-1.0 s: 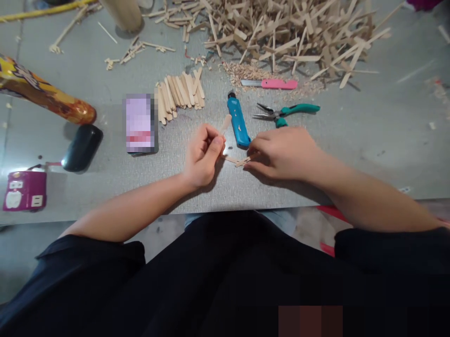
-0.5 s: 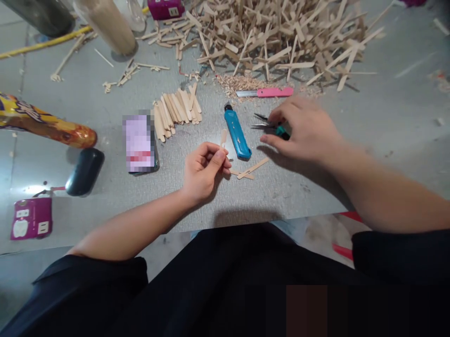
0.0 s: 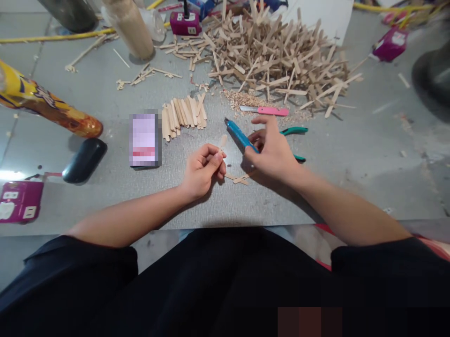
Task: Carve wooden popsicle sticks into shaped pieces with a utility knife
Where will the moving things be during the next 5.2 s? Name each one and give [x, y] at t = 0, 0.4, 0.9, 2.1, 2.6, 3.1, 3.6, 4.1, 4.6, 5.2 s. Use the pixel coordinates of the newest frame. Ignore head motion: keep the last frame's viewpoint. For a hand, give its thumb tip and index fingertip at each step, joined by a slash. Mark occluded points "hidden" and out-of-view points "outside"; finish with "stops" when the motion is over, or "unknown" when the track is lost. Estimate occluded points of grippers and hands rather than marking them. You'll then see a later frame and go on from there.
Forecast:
blue utility knife: [242, 138] [264, 123] [256, 154] [249, 163] [250, 166] [251, 165] [249, 169] [246, 168] [251, 171] [246, 177]
notched wooden stick piece: [221, 148] [222, 149] [223, 148] [221, 157] [226, 164] [226, 163] [228, 168] [225, 163] [230, 168] [229, 174]
left hand: [227, 152]/[222, 159] [229, 153]/[223, 160] [224, 149]/[219, 160] [225, 156]/[218, 164] [228, 164]/[220, 172] [228, 164]/[219, 172] [230, 172]/[223, 176] [231, 168]/[225, 172] [235, 176]/[226, 177] [236, 186]/[225, 181]
right hand: [245, 150]/[249, 126] [277, 134]/[268, 103] [248, 171]/[245, 156] [247, 176]/[237, 157] [250, 182]/[237, 169] [252, 181]/[238, 168] [250, 184]/[238, 172] [252, 178]/[238, 164] [256, 181]/[240, 165] [254, 186]/[238, 170]

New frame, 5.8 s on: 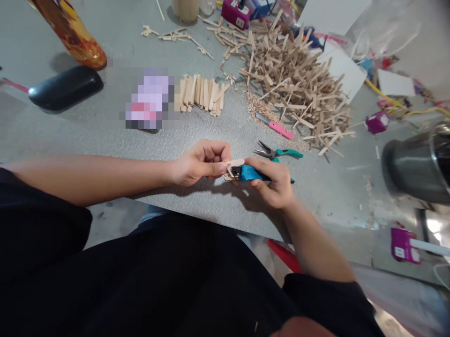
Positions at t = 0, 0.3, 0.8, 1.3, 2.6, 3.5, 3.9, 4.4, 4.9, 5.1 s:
blue utility knife: [251, 173] [250, 174] [260, 184] [258, 213] [248, 204] [257, 207] [256, 204] [256, 207] [275, 183] [262, 197]
notched wooden stick piece: [231, 165] [231, 164] [239, 177] [238, 205] [232, 218] [234, 206] [233, 199] [236, 195] [234, 186] [236, 187]
left hand: [235, 176]/[220, 171] [236, 176]/[222, 170] [248, 191]/[225, 174] [241, 221]/[224, 202] [240, 236]/[219, 212] [238, 224]/[222, 204] [237, 207]/[221, 199] [236, 203]/[225, 198] [231, 184]/[229, 187] [233, 182]/[225, 181]
right hand: [248, 186]/[238, 167] [246, 186]/[238, 169] [253, 191]/[244, 172] [242, 222]/[250, 186] [226, 203]/[246, 186] [240, 208]/[259, 186] [239, 204]/[258, 185] [242, 208]/[259, 186] [249, 182]/[256, 169] [233, 203]/[235, 180]

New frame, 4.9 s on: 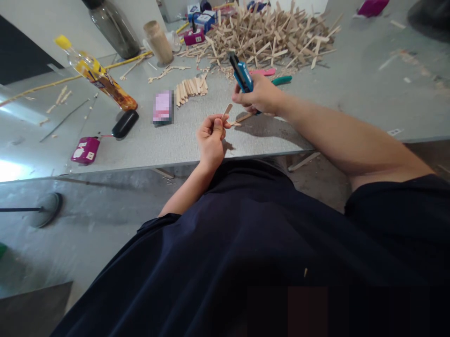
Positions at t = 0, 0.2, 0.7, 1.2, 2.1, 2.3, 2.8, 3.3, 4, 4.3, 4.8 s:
blue utility knife: [243, 80] [238, 93] [240, 93] [241, 100] [239, 106] [241, 96] [240, 96] [236, 103] [232, 105] stops
notched wooden stick piece: [226, 113] [229, 116] [231, 116] [236, 120] [236, 122] [236, 118] [237, 116] [218, 106] [220, 108] [222, 110] [224, 109]
crossed wooden stick piece: [238, 122] [238, 122] [238, 122] [238, 122] [238, 122] [238, 122] [238, 122] [238, 122] [233, 122] [228, 86] [226, 93]
left hand: [221, 110]/[224, 118] [225, 112]/[220, 117] [226, 113]/[219, 118] [232, 119]/[224, 119] [233, 119]/[229, 125] [232, 115]/[227, 123] [233, 120]/[228, 122] [213, 115]/[215, 115] [218, 114]/[216, 118] stops
right hand: [228, 95]/[242, 99] [227, 119]/[229, 115] [232, 121]/[233, 119] [236, 124]/[238, 122] [233, 125]/[238, 127] [231, 112]/[241, 110] [239, 109]/[235, 98] [236, 108]/[238, 102] [229, 128]/[235, 119] [226, 88]/[235, 91] [232, 96]/[234, 95]

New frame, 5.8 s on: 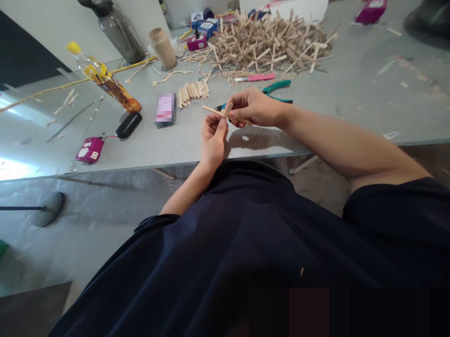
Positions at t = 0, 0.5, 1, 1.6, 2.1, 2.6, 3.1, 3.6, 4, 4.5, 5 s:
notched wooden stick piece: [224, 117] [215, 111] [213, 110] [216, 111] [219, 113] [221, 113] [222, 112] [224, 114] [223, 112] [226, 112] [228, 122]
left hand: [225, 112]/[222, 122] [214, 109]/[212, 120] [213, 110]/[212, 123] [217, 108]/[214, 123] [220, 109]/[216, 121] [221, 112]/[219, 120] [219, 112]/[225, 119] [221, 113]/[227, 119] [218, 112]/[226, 120] [222, 113]/[224, 119] [225, 113]/[224, 124]
right hand: [226, 119]/[228, 119] [222, 111]/[228, 112] [222, 123]/[226, 115] [220, 123]/[226, 117] [221, 116]/[229, 110] [223, 115]/[228, 119] [224, 114]/[226, 113] [225, 112]/[225, 112] [224, 114]/[224, 112] [227, 114]/[228, 115] [232, 132]/[229, 122]

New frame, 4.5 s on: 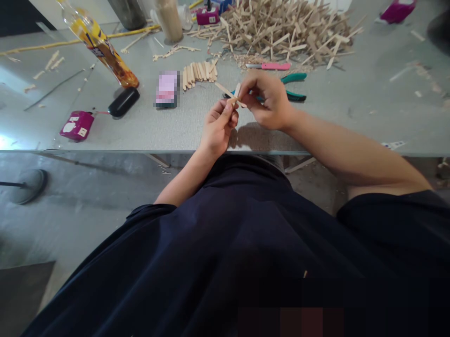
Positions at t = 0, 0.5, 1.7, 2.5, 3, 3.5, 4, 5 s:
notched wooden stick piece: [236, 99] [237, 111] [235, 114] [232, 109] [233, 107] [231, 112] [231, 115] [234, 115]
crossed wooden stick piece: [231, 95] [232, 102] [229, 102] [229, 101] [233, 105] [234, 106] [233, 109] [235, 115]
left hand: [232, 100]/[232, 107] [235, 100]/[232, 113] [230, 102]/[229, 114] [217, 88]/[227, 99] [226, 102]/[225, 97] [232, 98]/[227, 109] [238, 103]/[228, 111] [232, 112]/[229, 115]
right hand: [239, 100]/[239, 103] [243, 121]/[238, 111] [236, 124]/[228, 112] [238, 123]/[236, 114] [244, 110]/[238, 115] [237, 108]/[237, 113] [235, 114]/[242, 111] [236, 117]/[243, 116]

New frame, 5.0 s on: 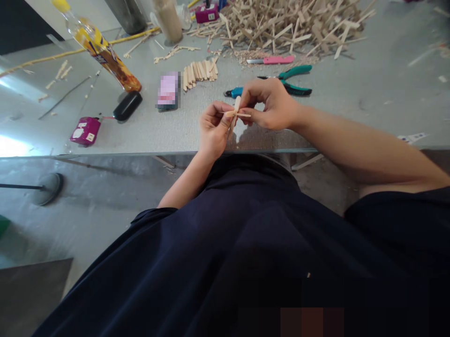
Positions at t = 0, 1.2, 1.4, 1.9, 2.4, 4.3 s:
notched wooden stick piece: [235, 114] [226, 102] [224, 101] [282, 33] hidden hidden
crossed wooden stick piece: [236, 114] [226, 102] [224, 101] [282, 33] hidden hidden
left hand: [232, 111]/[230, 114] [223, 100]/[223, 106] [218, 100]/[218, 103] [225, 103]/[210, 99] [228, 105]/[221, 104] [311, 80]/[304, 45]
right hand: [236, 116]/[244, 114] [226, 115]/[242, 118] [229, 124]/[234, 114] [269, 31]/[279, 44] [301, 39]/[293, 46] unknown

